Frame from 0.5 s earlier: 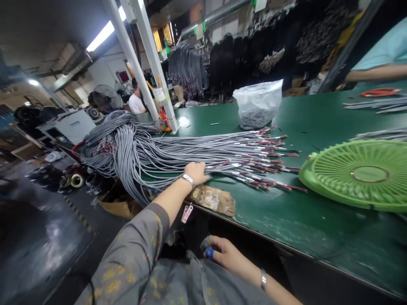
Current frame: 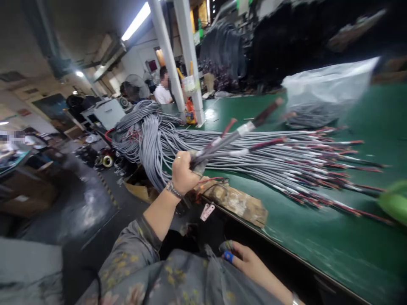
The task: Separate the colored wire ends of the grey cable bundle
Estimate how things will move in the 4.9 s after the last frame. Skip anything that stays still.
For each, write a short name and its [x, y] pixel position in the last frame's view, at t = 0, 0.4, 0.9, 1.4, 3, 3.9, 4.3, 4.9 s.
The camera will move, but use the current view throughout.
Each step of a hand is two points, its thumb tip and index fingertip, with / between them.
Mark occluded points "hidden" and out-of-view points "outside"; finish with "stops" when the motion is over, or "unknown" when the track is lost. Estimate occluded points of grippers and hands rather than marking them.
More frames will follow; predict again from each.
small bunch of grey cables with colored wire ends: [194, 161] [150, 222] [177, 225] [166, 223] [166, 208] [172, 228] [175, 222] [174, 222]
left hand: [202, 163]/[197, 159] [163, 259]/[166, 253] [206, 243]/[199, 243] [194, 241]/[190, 241] [186, 215]/[187, 223] [198, 243]/[190, 246] [203, 241]/[197, 245] [205, 243]/[196, 246]
right hand: [221, 251]/[221, 256] [209, 249]/[211, 255] [206, 246]/[206, 242] [190, 233]/[193, 238] [199, 245]/[202, 252] [195, 235]/[201, 238] [198, 229]/[202, 234] [195, 227]/[199, 231]

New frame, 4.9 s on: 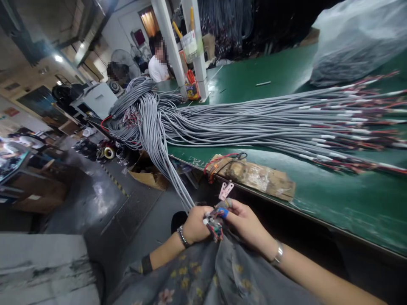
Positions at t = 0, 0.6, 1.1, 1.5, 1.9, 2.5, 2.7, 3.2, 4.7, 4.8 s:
small bunch of grey cables with colored wire ends: [191, 206] [186, 203] [190, 205] [190, 204] [189, 204] [188, 202] [188, 204] [185, 199] [187, 201] [188, 201]
left hand: [228, 224]/[217, 227] [212, 208]/[209, 215] [218, 211]/[212, 220] [220, 213]/[215, 221] [221, 213]/[216, 222] [216, 210]/[212, 218] [225, 218]/[216, 225] [210, 205]/[209, 213] [217, 208]/[211, 217] [217, 208]/[211, 217]
right hand: [216, 209]/[219, 212] [217, 210]/[214, 210] [216, 202]/[216, 207] [208, 206]/[212, 207] [212, 206]/[217, 210] [220, 206]/[218, 209] [211, 211]/[215, 210] [213, 211]/[216, 213] [211, 207]/[214, 207] [214, 207]/[217, 209]

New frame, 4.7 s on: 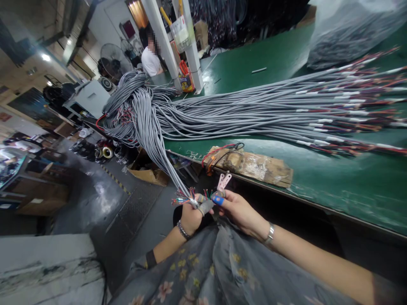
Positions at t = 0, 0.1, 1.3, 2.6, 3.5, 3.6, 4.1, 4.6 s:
left hand: [215, 200]/[210, 209] [215, 200]/[210, 209] [214, 205]/[209, 211] [222, 201]/[218, 212] [226, 199]/[221, 212] [225, 200]/[220, 213] [221, 197]/[218, 210] [222, 197]/[218, 208]
right hand: [209, 199]/[212, 199] [212, 199]/[215, 200] [231, 186]/[225, 191] [223, 177]/[221, 184] [227, 173]/[217, 179] [228, 172]/[217, 179] [227, 177]/[219, 181] [227, 177]/[221, 185]

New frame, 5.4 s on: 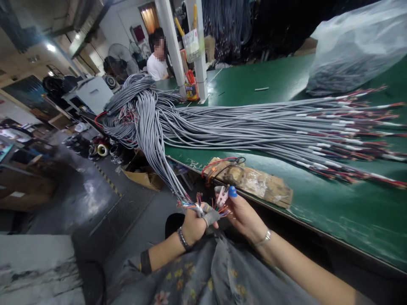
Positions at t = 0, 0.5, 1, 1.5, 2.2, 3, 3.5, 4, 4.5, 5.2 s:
right hand: [230, 186]/[216, 191] [233, 186]/[218, 191] [228, 191]/[221, 195] [230, 191]/[220, 191] [231, 201]/[218, 207] [218, 213]/[218, 215] [229, 189]/[218, 197] [230, 186]/[217, 194] [231, 189]/[219, 194] [227, 193]/[219, 199]

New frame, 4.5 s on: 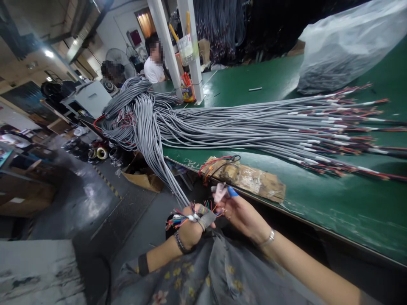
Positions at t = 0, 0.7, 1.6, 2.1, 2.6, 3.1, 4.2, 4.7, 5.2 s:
left hand: [214, 212]/[211, 224] [213, 207]/[213, 219] [214, 211]/[211, 221] [218, 223]/[211, 228] [219, 221]/[214, 229] [211, 213]/[207, 221] [218, 210]/[215, 217] [218, 209]/[215, 216] [219, 212]/[215, 218]
right hand: [227, 186]/[216, 192] [223, 190]/[216, 197] [222, 201]/[212, 205] [214, 216]/[213, 214] [213, 215]/[214, 217] [208, 209]/[210, 213] [223, 188]/[218, 197] [225, 184]/[212, 190] [225, 183]/[213, 190]

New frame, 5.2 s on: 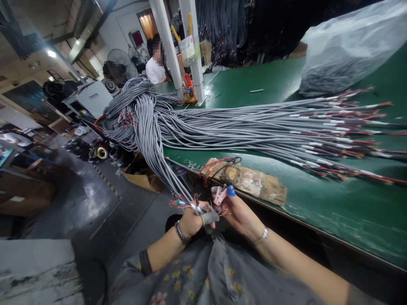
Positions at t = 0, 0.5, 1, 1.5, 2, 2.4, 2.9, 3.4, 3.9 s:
left hand: [220, 215]/[215, 220] [216, 212]/[211, 223] [219, 210]/[215, 222] [218, 212]/[212, 223] [216, 209]/[212, 218] stops
right hand: [226, 185]/[213, 191] [224, 190]/[216, 193] [228, 188]/[213, 195] [228, 186]/[215, 192] [225, 189]/[215, 193] [229, 188]/[219, 199] [226, 186]/[212, 190] stops

